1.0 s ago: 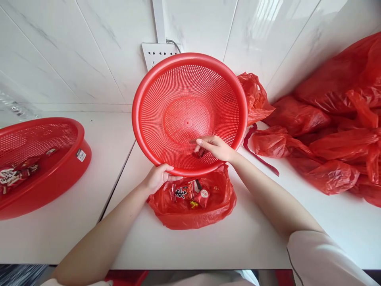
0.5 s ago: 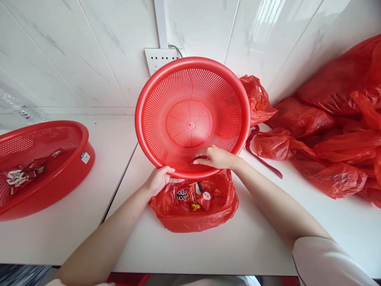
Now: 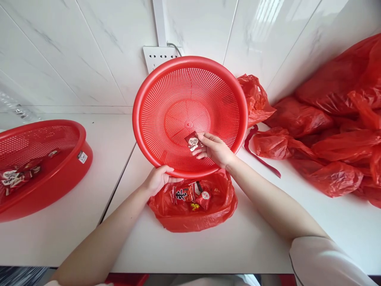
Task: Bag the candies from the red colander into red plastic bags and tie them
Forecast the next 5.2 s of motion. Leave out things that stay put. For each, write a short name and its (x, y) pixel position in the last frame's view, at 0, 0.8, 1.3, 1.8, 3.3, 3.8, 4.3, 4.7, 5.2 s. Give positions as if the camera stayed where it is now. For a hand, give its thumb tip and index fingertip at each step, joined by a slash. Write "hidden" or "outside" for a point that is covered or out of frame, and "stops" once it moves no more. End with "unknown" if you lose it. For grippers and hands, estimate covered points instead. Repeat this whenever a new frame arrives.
red plastic colander: (190, 117) (189, 117) (189, 117) (188, 117) (222, 51) (168, 78) outside outside (3, 167)
red plastic colander: (38, 168) (38, 168) (38, 168) (38, 168) (8, 160) (93, 141) (160, 126) (161, 122) (161, 122)
dark red candy packet with white label: (195, 144) (180, 199) stops
dark red candy packet: hidden (202, 151) (193, 154) (192, 162) (202, 210) stops
left hand: (174, 169)/(181, 166) (174, 169)/(181, 169) (173, 168)/(182, 164) (173, 168)/(181, 166) (83, 157)/(69, 154) unknown
right hand: (198, 137)/(194, 137) (199, 153)/(197, 150) (192, 152)/(187, 152) (194, 167)/(191, 160) (250, 116)/(261, 103) (223, 132)/(235, 116) (46, 224)/(67, 185) (63, 186)/(78, 167) (159, 185)/(143, 182)

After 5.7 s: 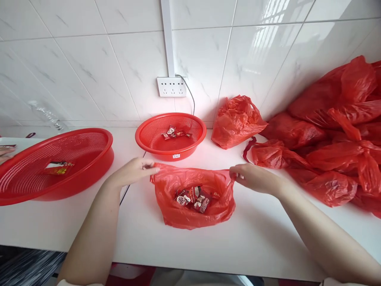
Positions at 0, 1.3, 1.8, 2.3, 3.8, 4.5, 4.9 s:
red plastic bag: (193, 197) (196, 161) (191, 162) (197, 169) (213, 165) (276, 140) (305, 152)
left hand: (160, 171)/(154, 176) (202, 131)/(202, 142) (192, 126)/(195, 135) (191, 137)/(199, 145) (180, 151)/(189, 149) (175, 152)/(180, 143) (175, 154)/(179, 147)
right hand: (239, 176)/(233, 181) (212, 136)/(208, 130) (213, 157)/(213, 158) (205, 136)/(197, 127) (246, 131)/(246, 135) (291, 126)/(285, 119) (305, 144)/(309, 140)

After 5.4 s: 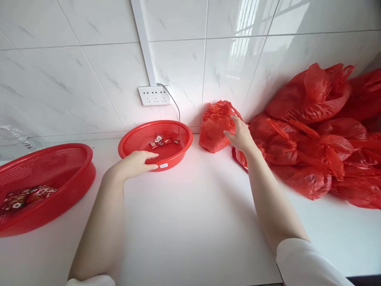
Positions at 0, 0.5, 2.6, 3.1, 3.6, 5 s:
red plastic bag: hidden hidden hidden hidden (316, 156) (188, 192)
small crumpled red plastic bag: hidden hidden (219, 174) (236, 158) (229, 110) (229, 110)
red bag stuffed with spare bags: (218, 126) (221, 135) (227, 129) stops
left hand: (158, 165)/(158, 154) (159, 166)/(162, 157) (229, 132)/(231, 127) (223, 149)/(235, 145) (279, 135)/(275, 140) (161, 207)/(163, 204)
right hand: (226, 131)/(230, 117) (226, 144)/(224, 142) unknown

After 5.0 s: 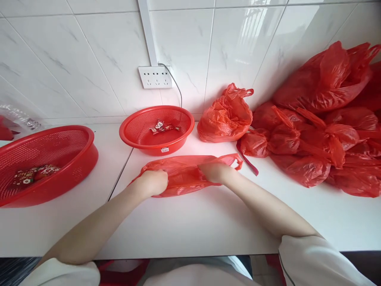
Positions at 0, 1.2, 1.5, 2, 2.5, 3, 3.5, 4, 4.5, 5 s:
red plastic colander: (157, 130) (157, 130) (157, 130) (160, 126) (166, 122) (166, 115) (164, 114) (164, 113) (166, 114) (162, 120)
red plastic bag: (186, 175) (180, 179) stops
small dark wrapped candy: hidden hidden hidden (177, 151) (177, 151) (177, 151) (177, 155) (178, 158) (187, 181) (187, 181)
dark red candy packet: hidden hidden hidden (187, 142) (187, 142) (187, 142) (187, 142) (187, 142) (186, 146) (182, 151)
left hand: (160, 187)/(162, 185) (166, 164)/(169, 162) (147, 138)/(168, 156) (162, 160)/(166, 155) (165, 164)/(172, 159) (167, 165)/(174, 157) (167, 165)/(174, 158) (167, 165)/(174, 157) (168, 167)/(173, 159) (164, 165)/(170, 160)

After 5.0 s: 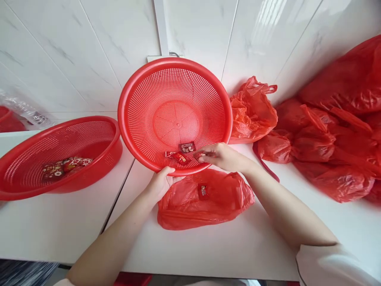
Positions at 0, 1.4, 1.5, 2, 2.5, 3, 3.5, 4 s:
red plastic colander: (175, 117) (178, 108) (169, 107) (166, 109) (190, 110) (179, 109) (182, 107) (174, 104)
dark red candy packet: (199, 156) (196, 192) stops
red and gold wrapped candy: (181, 159) (193, 166) (194, 158) (199, 165) (191, 197) stops
red and white wrapped candy: (171, 154) (171, 154) (171, 154) (171, 154) (171, 154) (186, 158) (193, 152) (195, 169)
left hand: (176, 168)/(182, 163) (177, 170)/(185, 163) (174, 167)/(181, 163) (172, 165)/(180, 162) (183, 174)/(188, 162) (179, 170)/(185, 162) (180, 170)/(185, 163) (177, 169)/(184, 166)
right hand: (201, 161)/(193, 159) (195, 175)/(183, 161) (196, 163)/(188, 155) (197, 163)/(188, 159) (190, 171)/(182, 155) (193, 159)/(186, 153) (197, 151)/(193, 146) (193, 167)/(186, 159)

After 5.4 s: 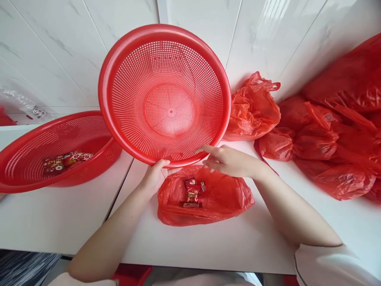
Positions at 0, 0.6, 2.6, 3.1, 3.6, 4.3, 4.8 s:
red plastic colander: (164, 96) (176, 55) (31, 168) stops
red plastic bag: (204, 196) (204, 196) (204, 196) (193, 206) (216, 196) (233, 159) (229, 160)
left hand: (170, 160)/(177, 159) (145, 157)/(128, 142) outside (165, 183)/(151, 187) (147, 162)/(137, 171) (178, 167)/(167, 165) (194, 144)/(202, 150)
right hand: (205, 164)/(197, 157) (227, 129)/(240, 117) (98, 175)/(101, 151) (219, 193)/(204, 171) (310, 136)/(307, 122) (295, 108)/(293, 96) (322, 108)/(348, 79)

